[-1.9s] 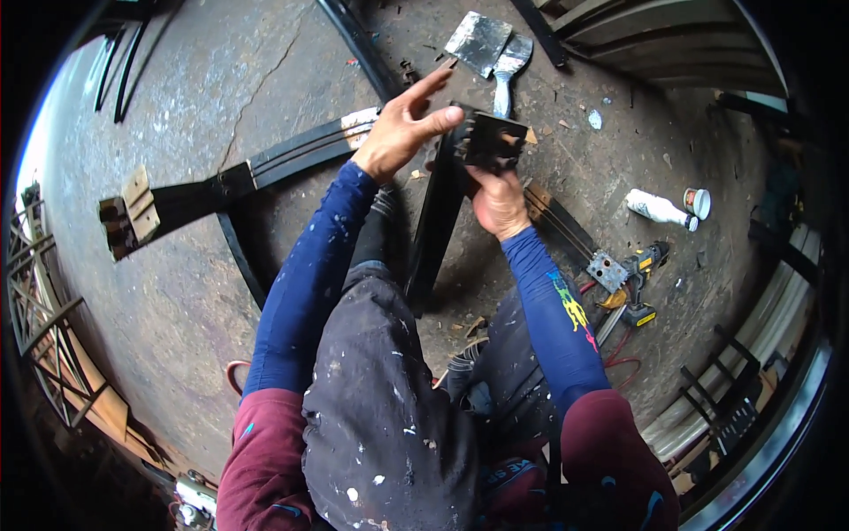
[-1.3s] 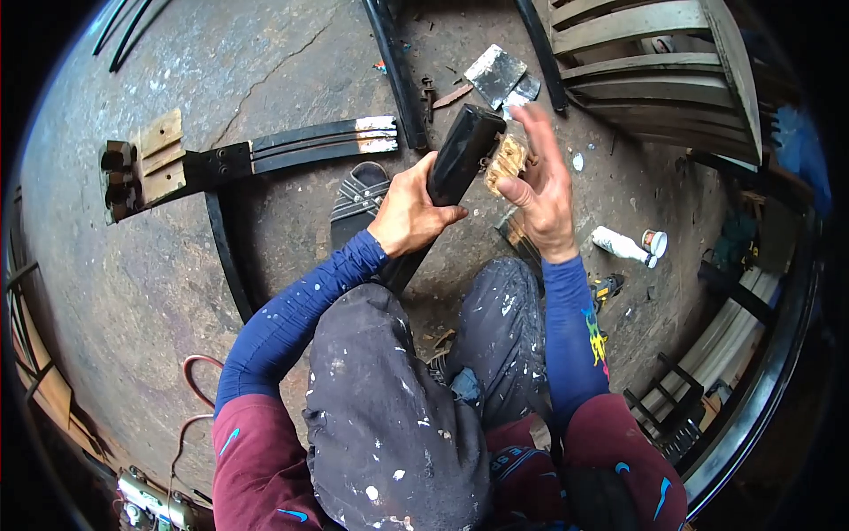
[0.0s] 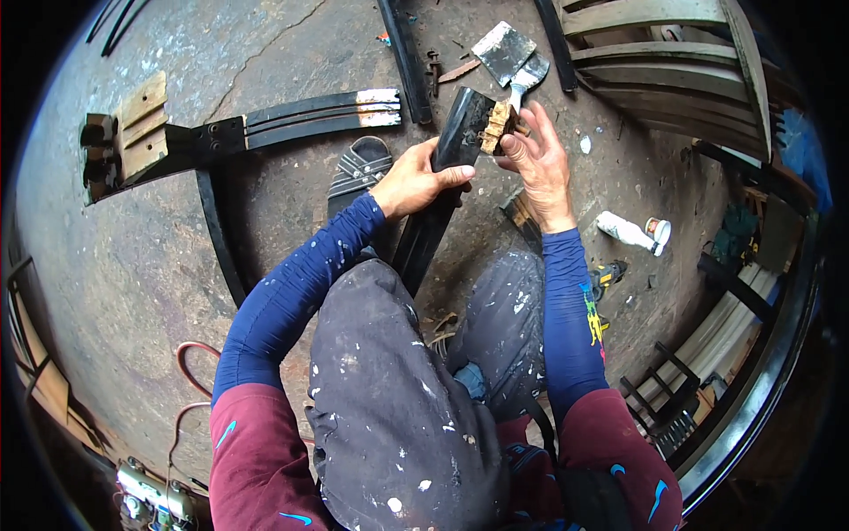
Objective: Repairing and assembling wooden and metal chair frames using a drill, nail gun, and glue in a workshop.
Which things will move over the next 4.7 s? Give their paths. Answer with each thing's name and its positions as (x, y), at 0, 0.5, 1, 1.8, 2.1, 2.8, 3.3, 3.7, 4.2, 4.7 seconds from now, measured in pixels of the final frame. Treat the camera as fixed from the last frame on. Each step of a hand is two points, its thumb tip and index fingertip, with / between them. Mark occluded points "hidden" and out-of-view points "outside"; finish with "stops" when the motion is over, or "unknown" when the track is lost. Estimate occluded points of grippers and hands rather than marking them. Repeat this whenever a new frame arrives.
black chair leg with wooden joint and metal plate: (435, 199) (439, 209) (438, 211) (428, 212) (424, 210) (434, 216) (431, 220) (426, 212) (432, 210) (414, 197)
white plastic glue bottle: (625, 230) (625, 230) (625, 230) (625, 230) (625, 230) (625, 230) (625, 230) (625, 230) (625, 230) (649, 225)
left hand: (473, 173)/(466, 158) (473, 183)/(451, 139) (462, 184)/(457, 145) (448, 168)/(445, 106) (445, 166)/(451, 101) (449, 178)/(468, 114) (448, 185)/(466, 123) (441, 175)/(457, 119) (437, 161)/(454, 106) (431, 152)/(449, 101)
right hand: (503, 139)/(521, 108) (511, 157)/(500, 143) (497, 161)/(493, 147) (480, 171)/(482, 161) (474, 164)/(484, 143) (471, 168)/(503, 132) (465, 162)/(503, 126) (453, 175)/(510, 123) (627, 269)/(601, 256) (655, 239)/(659, 229)

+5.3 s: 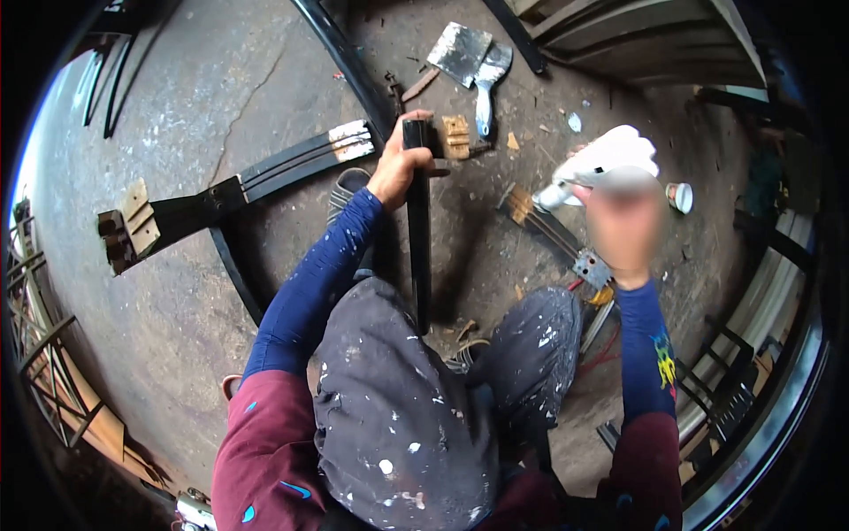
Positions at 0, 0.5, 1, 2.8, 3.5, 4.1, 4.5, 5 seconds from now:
black chair leg with wooden joint and metal plate: (419, 212) (447, 201) (443, 203) (398, 208) stops
white plastic glue bottle: (604, 162) (604, 38) (596, 23) (524, 68) (508, 28) (518, 24) (516, 33) (467, 74)
left hand: (429, 161)/(433, 118) (474, 131)/(459, 96) (479, 128)/(450, 85) (407, 143)/(387, 106) (420, 139)/(380, 97) (421, 142)/(382, 104) stops
right hand: (592, 181)/(603, 147) (608, 39)/(607, 21) (619, 24)/(616, 9) (540, 70)/(546, 38) (517, 18)/outside (532, 22)/outside (516, 28)/outside (463, 72)/(477, 30)

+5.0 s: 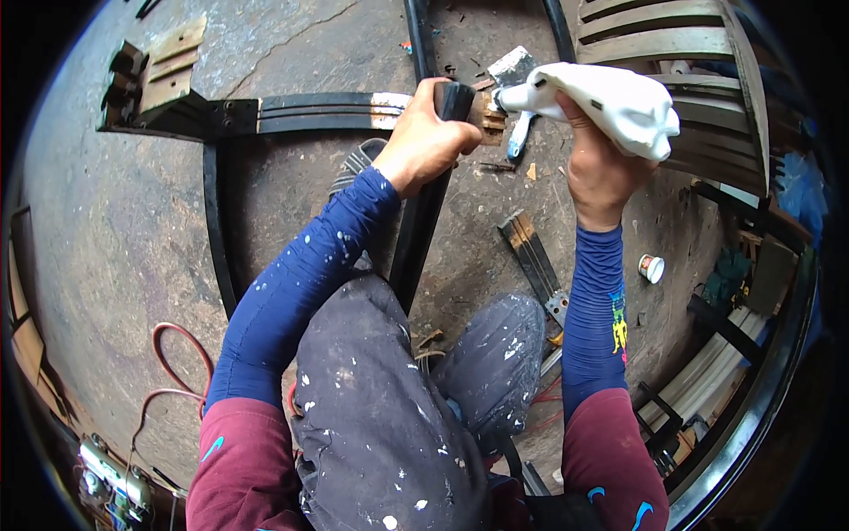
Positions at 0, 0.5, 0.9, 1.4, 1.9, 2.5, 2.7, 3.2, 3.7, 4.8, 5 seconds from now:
black chair leg with wooden joint and metal plate: (426, 199) (440, 190) (448, 189) (453, 190) (481, 151) (479, 169) (493, 166) (481, 159) (492, 151) (454, 163) (461, 171)
white plastic glue bottle: (597, 104) (631, 125) (625, 131) (643, 163) (676, 132) (668, 125) (669, 105) (654, 138) (657, 126) (630, 77) (639, 78)
left hand: (477, 139)/(450, 95) (489, 130)/(480, 88) (496, 132)/(491, 90) (480, 107)/(479, 62) (508, 80)/(491, 28) (499, 87)/(477, 38) (508, 87)/(473, 30) (478, 66)/(450, 30) (486, 75)/(444, 25) (463, 93)/(423, 44) (469, 102)/(433, 53)
right hand: (564, 98)/(593, 73) (594, 125)/(626, 93) (610, 123)/(630, 102) (629, 186)/(641, 136) (677, 124)/(686, 121) (642, 103)/(679, 99) (639, 82)/(677, 85) (634, 105)/(673, 110) (631, 90)/(674, 103) (592, 57)/(627, 51) (599, 55)/(639, 47)

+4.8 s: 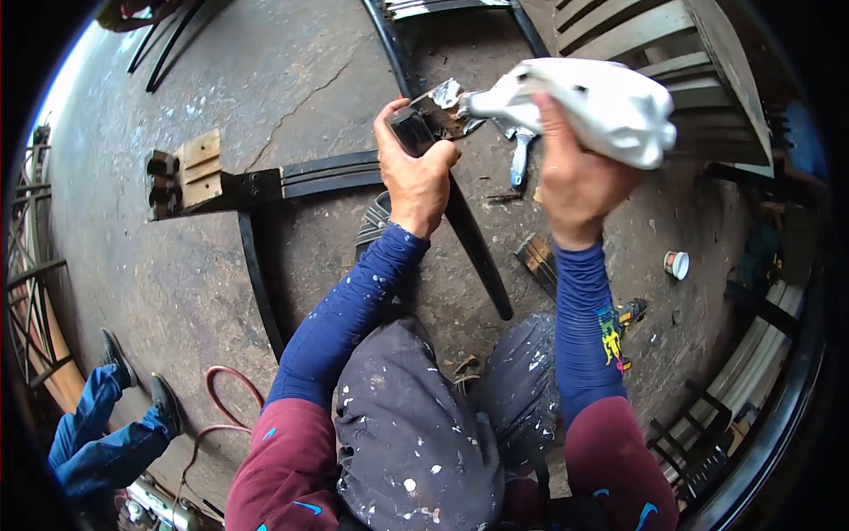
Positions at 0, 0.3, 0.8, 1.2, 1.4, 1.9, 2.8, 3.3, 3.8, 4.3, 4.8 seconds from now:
black chair leg with wooden joint and metal plate: (455, 210) (463, 216) (469, 224) (498, 225) (499, 223) (489, 242) (481, 248) (484, 237) (472, 233) (469, 244) (479, 245)
white plastic glue bottle: (581, 104) (601, 105) (641, 154) (625, 205) (642, 196) (635, 166) (653, 160) (643, 174) (638, 200) (652, 279) (649, 284)
left hand: (451, 147)/(410, 107) (459, 154)/(422, 113) (465, 164)/(439, 112) (488, 159)/(460, 107) (495, 165)/(469, 111) (512, 180)/(488, 130) (499, 184)/(487, 138) (505, 173)/(491, 132) (493, 171)/(487, 123) (478, 191)/(490, 137) (482, 194)/(497, 140)
right hand: (541, 96)/(574, 77) (549, 92)/(585, 69) (603, 137)/(639, 113) (583, 179)/(628, 166) (593, 172)/(630, 156) (590, 168)/(621, 135) (607, 153)/(620, 132) (602, 170)/(614, 149) (632, 203)/(647, 198) (636, 270)/(639, 268) (635, 267)/(638, 265)

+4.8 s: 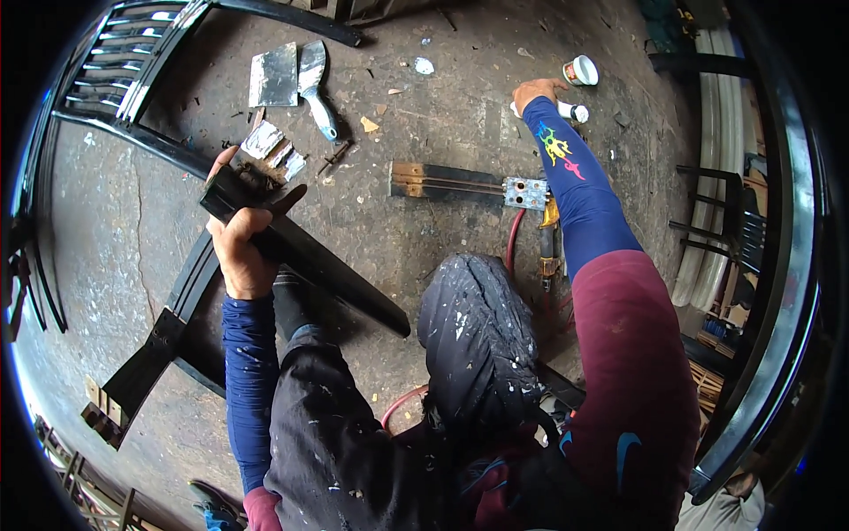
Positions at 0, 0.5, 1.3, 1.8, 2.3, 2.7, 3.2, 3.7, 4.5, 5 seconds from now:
black chair leg with wooden joint and metal plate: (302, 252) (303, 254) (323, 245) (317, 224) (361, 235) (345, 255) (337, 254) (336, 257) (321, 263) (338, 281)
left hand: (254, 217)/(241, 146) (256, 216)/(244, 148) (252, 222)/(246, 169) (203, 230)/(157, 182) (245, 282)/(227, 246) (243, 256)/(215, 221) (281, 252)/(251, 217) (279, 252)/(253, 220) (262, 252)/(242, 221) (273, 253)/(251, 222)
right hand: (531, 103)/(534, 98) (532, 99)/(529, 94) (309, 273)/(320, 265) (307, 243)/(327, 219) (353, 250)/(375, 222) (341, 273)/(357, 247) (338, 270)/(351, 251) (338, 271)/(351, 254) (327, 278)/(335, 245) (295, 231)/(258, 209)

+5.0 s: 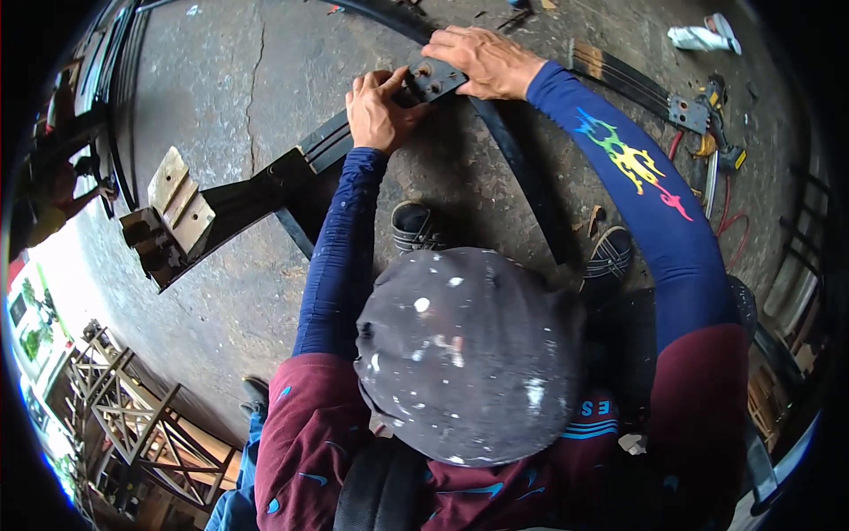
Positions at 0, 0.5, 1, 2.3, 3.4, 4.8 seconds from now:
black chair leg with wooden joint and metal plate: (507, 143) (509, 140) (505, 136) (506, 141) (475, 115) (501, 140)
left hand: (428, 106)/(407, 70) (428, 108)/(410, 69) (427, 111)/(401, 66) (429, 104)/(416, 63) (410, 97)/(381, 57) (411, 108)/(382, 45)
right hand: (463, 81)/(427, 48) (456, 91)/(425, 45) (453, 88)/(423, 57) (454, 93)/(440, 34) (453, 101)/(458, 44) (476, 88)/(455, 44)

